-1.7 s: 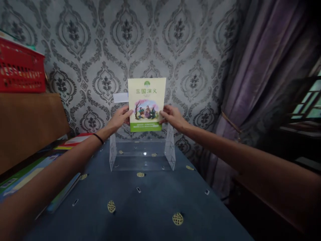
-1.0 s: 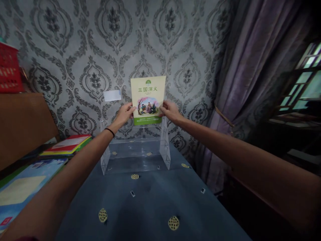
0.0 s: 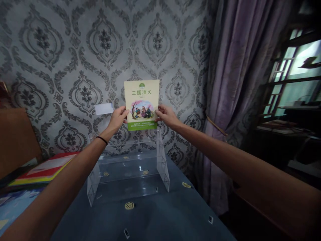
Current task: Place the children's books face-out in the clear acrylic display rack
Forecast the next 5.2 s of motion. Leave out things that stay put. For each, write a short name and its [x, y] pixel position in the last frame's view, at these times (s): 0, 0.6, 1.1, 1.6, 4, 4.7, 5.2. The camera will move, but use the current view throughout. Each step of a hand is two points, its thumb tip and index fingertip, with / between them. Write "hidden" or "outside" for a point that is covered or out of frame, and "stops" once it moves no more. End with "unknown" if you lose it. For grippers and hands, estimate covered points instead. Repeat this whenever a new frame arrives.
cream and green picture book: [142, 105] [141, 112] [144, 120] stops
blue fairy tale book: [13, 209] [13, 209] [13, 209] [13, 209] [13, 209] [13, 209] outside
left hand: [129, 111]/[129, 112] [132, 115]/[131, 116] [134, 122]/[132, 124] [132, 123]/[133, 120] [128, 127]/[125, 119] [69, 197]/[76, 187] outside
right hand: [153, 111]/[152, 109] [154, 116]/[152, 115] [157, 124]/[155, 123] [157, 123]/[154, 121] [156, 119]/[154, 125] [134, 199]/[127, 196] outside

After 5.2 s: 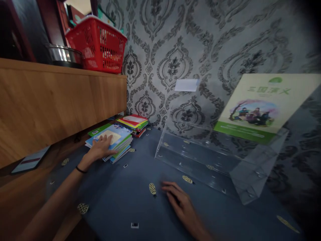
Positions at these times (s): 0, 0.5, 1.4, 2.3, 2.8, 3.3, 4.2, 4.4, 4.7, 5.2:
blue fairy tale book: [110, 137] [110, 137] [154, 208] [158, 212] stops
left hand: [116, 150]/[113, 136] [106, 150]/[111, 145] outside [146, 179]/[151, 167] [144, 178]/[153, 166] [148, 180]/[154, 171] outside outside [169, 237]/outside [143, 173]/[146, 168]
right hand: [166, 191]/[160, 192] [167, 192]/[161, 191] [175, 186]/[168, 179] [155, 190]/[149, 183] [158, 188]/[158, 173] [165, 189]/[164, 175] [169, 185]/[164, 174] [168, 186]/[164, 174] [173, 186]/[165, 174] [166, 185]/[160, 175]

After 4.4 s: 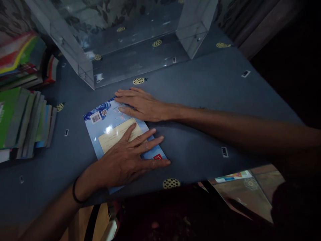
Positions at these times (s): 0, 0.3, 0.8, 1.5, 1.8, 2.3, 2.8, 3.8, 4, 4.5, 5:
blue fairy tale book: [119, 139] [119, 139] [119, 139] [119, 139] [119, 139] [119, 139] [119, 139] [128, 150] [84, 101] [121, 137] [120, 138]
left hand: [148, 164]/[170, 163] [141, 151]/[153, 142] [89, 124]/[91, 115] [85, 125]/[87, 114] [87, 123]/[92, 117] [89, 123]/[95, 116] [90, 126]/[95, 117] [82, 156]/[92, 150] [79, 157]/[88, 153] [94, 148]/[92, 146] [103, 115]/[109, 113]
right hand: [119, 111]/[111, 102] [124, 106]/[111, 102] [118, 111]/[109, 107] [110, 120]/[102, 108] [119, 116]/[112, 106] [129, 141]/[113, 120] [151, 183]/[129, 155] unknown

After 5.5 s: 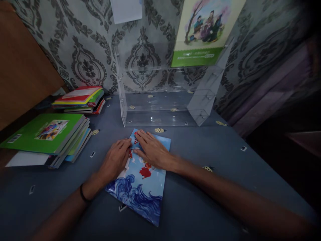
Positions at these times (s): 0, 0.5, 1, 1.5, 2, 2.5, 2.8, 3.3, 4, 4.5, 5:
left hand: [129, 148]/[133, 147] [128, 149]/[133, 147] [153, 144]/[162, 142] [152, 145]/[161, 144] [152, 145]/[160, 145] [126, 148]/[133, 140] [125, 147]/[134, 141] [126, 149]/[134, 142] [126, 149]/[131, 142] [141, 196]/[143, 174] [128, 165]/[127, 150]
right hand: [133, 150]/[133, 135] [156, 154]/[155, 139] [166, 155]/[159, 138] [171, 189]/[159, 167] outside/[143, 234] [142, 206]/[125, 202] [113, 195]/[102, 188] [130, 216]/[109, 229] outside [172, 202]/[156, 198] [157, 203]/[155, 167]

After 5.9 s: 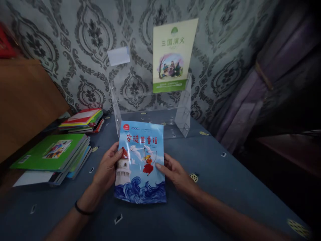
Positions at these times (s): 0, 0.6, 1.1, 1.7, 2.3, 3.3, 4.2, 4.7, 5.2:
blue fairy tale book: [141, 162] [143, 149] [144, 152] [153, 131] [157, 140] [178, 17] [171, 52] [172, 58] [172, 59]
left hand: [127, 148]/[126, 143] [128, 141]/[127, 143] [125, 149]/[127, 147] [136, 127]/[135, 135] [140, 141]/[140, 141] [153, 36]/[156, 30] [156, 56]/[156, 55] [158, 63]/[155, 61] [161, 69]/[160, 63]
right hand: [156, 163]/[151, 153] [162, 151]/[156, 143] [167, 151]/[160, 146] [176, 128]/[167, 126] [178, 137]/[171, 135] [198, 29]/[196, 11] [188, 53]/[184, 47] unknown

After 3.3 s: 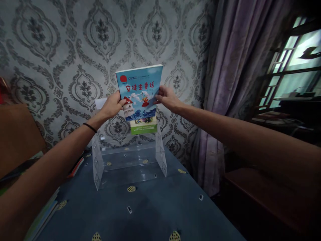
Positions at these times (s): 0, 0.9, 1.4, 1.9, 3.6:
blue fairy tale book: [140, 94] [141, 109] [142, 112] stops
left hand: [126, 101]/[127, 97] [130, 111]/[130, 109] [132, 115]/[130, 113] [134, 119]/[134, 114] [132, 122]/[132, 117]
right hand: [154, 99]/[150, 91] [153, 109]/[149, 105] unknown

